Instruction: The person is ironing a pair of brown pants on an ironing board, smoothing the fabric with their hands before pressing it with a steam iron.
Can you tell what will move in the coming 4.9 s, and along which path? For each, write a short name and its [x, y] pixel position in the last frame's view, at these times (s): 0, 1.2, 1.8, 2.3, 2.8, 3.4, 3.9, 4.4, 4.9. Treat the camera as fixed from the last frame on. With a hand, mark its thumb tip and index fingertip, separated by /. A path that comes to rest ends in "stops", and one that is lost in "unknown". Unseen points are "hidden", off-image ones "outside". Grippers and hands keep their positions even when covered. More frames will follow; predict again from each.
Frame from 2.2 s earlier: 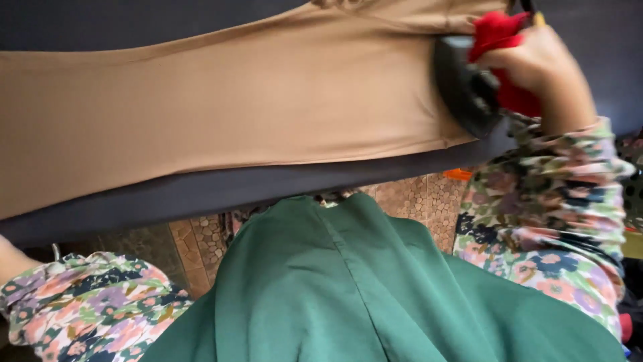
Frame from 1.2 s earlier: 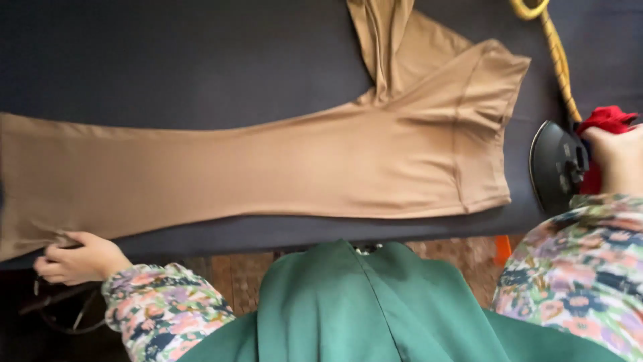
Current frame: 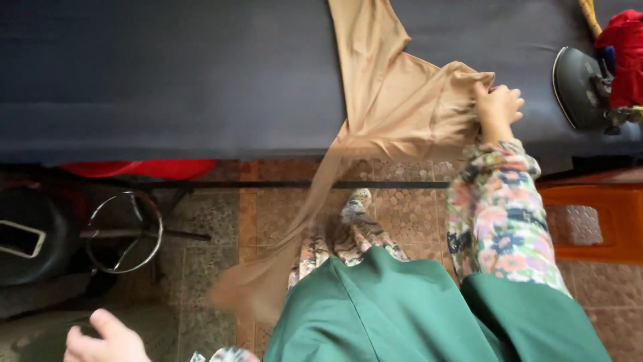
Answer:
brown pants: [377, 116] [445, 188] hidden hidden [401, 97] [384, 92] [366, 78] [416, 95] [400, 84]
left hand: [96, 314]/[78, 328] outside unknown

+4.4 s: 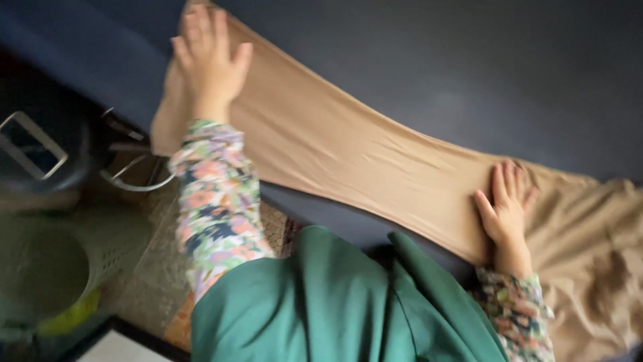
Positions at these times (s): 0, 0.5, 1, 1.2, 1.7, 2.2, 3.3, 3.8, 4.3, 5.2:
brown pants: [437, 191] [458, 152] [476, 151] [479, 155] [483, 141] [479, 135] [424, 172] stops
steam iron with red cloth-wrapped handle: outside outside outside outside outside outside outside outside [510, 226] [147, 208]
left hand: [239, 48]/[212, 14] [280, 91]/[282, 76] [488, 136]/[491, 126] [538, 117]/[540, 106] [604, 77]/[608, 68] [627, 74]/[632, 52] [548, 171]/[548, 136] [441, 196]/[440, 185] [153, 240]/[151, 238] [106, 299]/[112, 290]
right hand: [480, 187]/[499, 159] [623, 149]/[622, 140] [596, 143]/[620, 133] [591, 150]/[615, 145] [628, 155]/[630, 157] [614, 111]/[618, 96] outside outside unknown

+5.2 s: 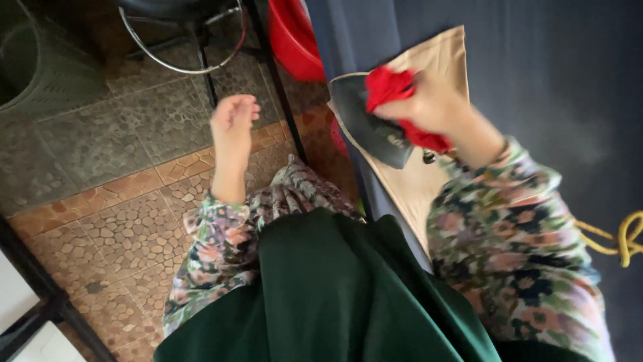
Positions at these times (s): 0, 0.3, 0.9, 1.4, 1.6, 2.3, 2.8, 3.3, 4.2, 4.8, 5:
steam iron with red cloth-wrapped handle: [387, 119] [450, 124] [426, 144] [436, 147] [442, 148] [446, 150] [425, 138] stops
left hand: [247, 101]/[255, 100] [250, 86]/[259, 88] [265, 93]/[269, 93] [297, 89]/[294, 82] [301, 89]/[297, 84] [299, 77]/[290, 69] [292, 74]/[283, 66] [393, 146]/[388, 135] [498, 342]/[501, 344] [493, 329]/[492, 330] [499, 332]/[492, 327]
right hand: [370, 118]/[396, 112] [447, 115]/[463, 116] [427, 132]/[437, 131] [444, 137]/[445, 138] [450, 138]/[449, 140] [456, 142]/[456, 142] [430, 121]/[457, 109] [441, 218]/[468, 206] outside [498, 361]/[504, 357] outside

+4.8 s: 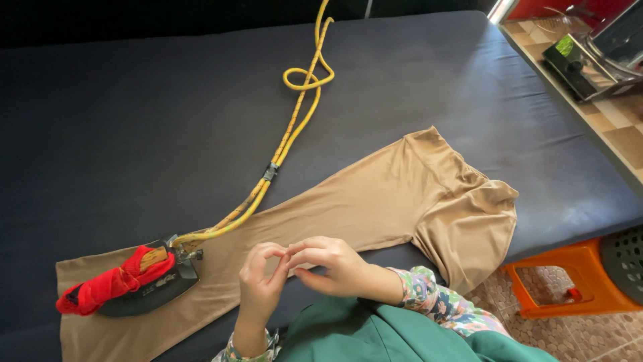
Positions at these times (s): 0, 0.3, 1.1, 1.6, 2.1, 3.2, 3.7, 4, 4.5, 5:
brown pants: [347, 206] [347, 206] [347, 206] [347, 206] [347, 206] [347, 206] [338, 195] [360, 182] [248, 266] [222, 272]
steam iron with red cloth-wrapped handle: [136, 284] [136, 284] [136, 284] [136, 284] [136, 284] [126, 285] [145, 282] [149, 279] [111, 283] [82, 265]
left hand: [285, 255]/[284, 258] [282, 254]/[281, 257] [299, 256]/[301, 245] [307, 267]/[310, 256] [299, 270]/[302, 259] outside outside outside outside outside
right hand: [297, 269]/[288, 266] [296, 265]/[291, 264] [377, 192]/[402, 116] [384, 199]/[409, 123] [358, 210]/[372, 138] [120, 295]/[102, 261] [111, 307]/[105, 268] [110, 310]/[113, 264] [75, 314]/[96, 285] [39, 278]/[46, 263]

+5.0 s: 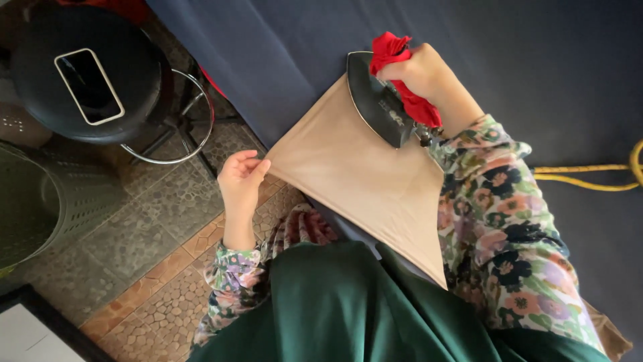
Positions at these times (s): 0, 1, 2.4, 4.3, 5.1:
brown pants: [377, 186] [411, 237] [445, 271] [426, 231] [426, 231]
steam iron with red cloth-wrapped handle: [390, 99] [440, 193] [497, 240] [516, 342] [528, 286]
left hand: [268, 162]/[258, 154] [262, 152]/[250, 147] [249, 135]/[240, 133] [351, 208]/[355, 198] [376, 237]/[374, 227]
right hand: [380, 79]/[401, 80] [429, 181]/[432, 181] [485, 216]/[505, 223] [507, 327]/[506, 309] [524, 265]/[535, 275]

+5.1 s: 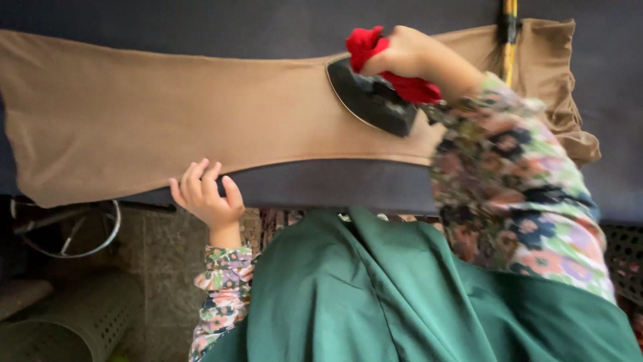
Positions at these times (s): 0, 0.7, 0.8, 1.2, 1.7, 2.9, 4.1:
steam iron with red cloth-wrapped handle: [380, 93] [376, 116] [362, 100] [403, 96] [420, 126] [615, 104] [615, 104]
left hand: [223, 177]/[220, 168] [224, 182]/[223, 175] [221, 182]/[222, 177] [224, 180]/[224, 174] [209, 175]/[217, 172] [287, 106]/[286, 94] [343, 132]/[342, 125]
right hand: [366, 74]/[388, 71] [359, 115]/[367, 99] [343, 91]/[367, 83] [390, 91]/[391, 80] [435, 126]/[463, 117] [607, 61]/outside outside

